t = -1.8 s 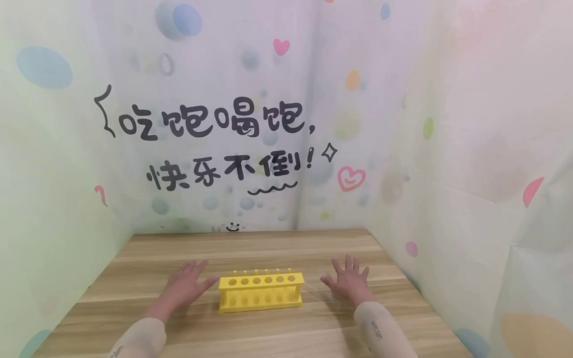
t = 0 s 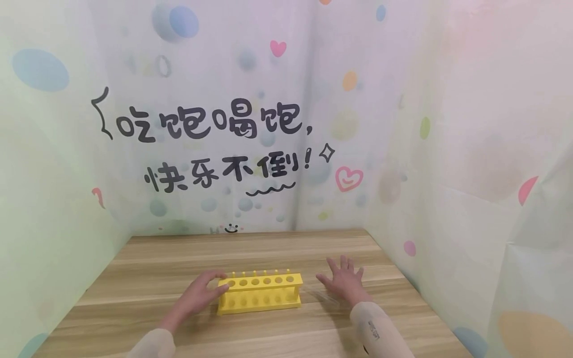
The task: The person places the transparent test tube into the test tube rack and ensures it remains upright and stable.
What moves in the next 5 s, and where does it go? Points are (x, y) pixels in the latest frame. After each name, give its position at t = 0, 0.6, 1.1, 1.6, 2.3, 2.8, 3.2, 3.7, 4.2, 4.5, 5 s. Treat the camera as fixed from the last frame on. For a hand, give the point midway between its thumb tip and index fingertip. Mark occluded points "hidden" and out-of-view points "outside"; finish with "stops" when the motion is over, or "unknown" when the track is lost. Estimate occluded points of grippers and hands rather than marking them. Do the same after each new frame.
transparent test tube: (309, 292) (309, 292) (309, 292) (309, 292) (307, 287) (308, 282) (306, 274) (308, 266) (308, 255) (308, 249) (305, 243)
right hand: (322, 266) (314, 264) (307, 275) (304, 282) (305, 285) (307, 281) (305, 274) (303, 262) (305, 250) (305, 245) (304, 238)

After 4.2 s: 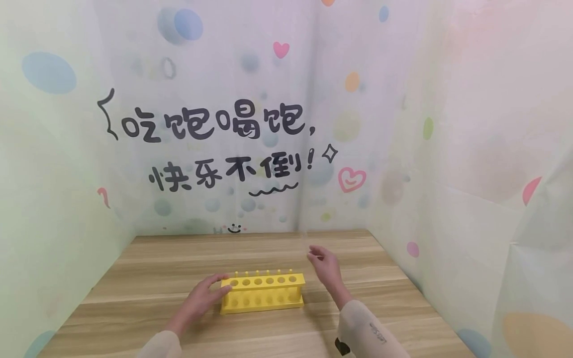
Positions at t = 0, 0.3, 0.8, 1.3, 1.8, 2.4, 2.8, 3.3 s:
transparent test tube: (311, 255) (310, 249) (308, 243) (300, 244) (296, 251) (294, 262) (294, 267) (293, 272)
right hand: (307, 250) (307, 245) (306, 238) (298, 241) (293, 248) (294, 258) (292, 262) (291, 267)

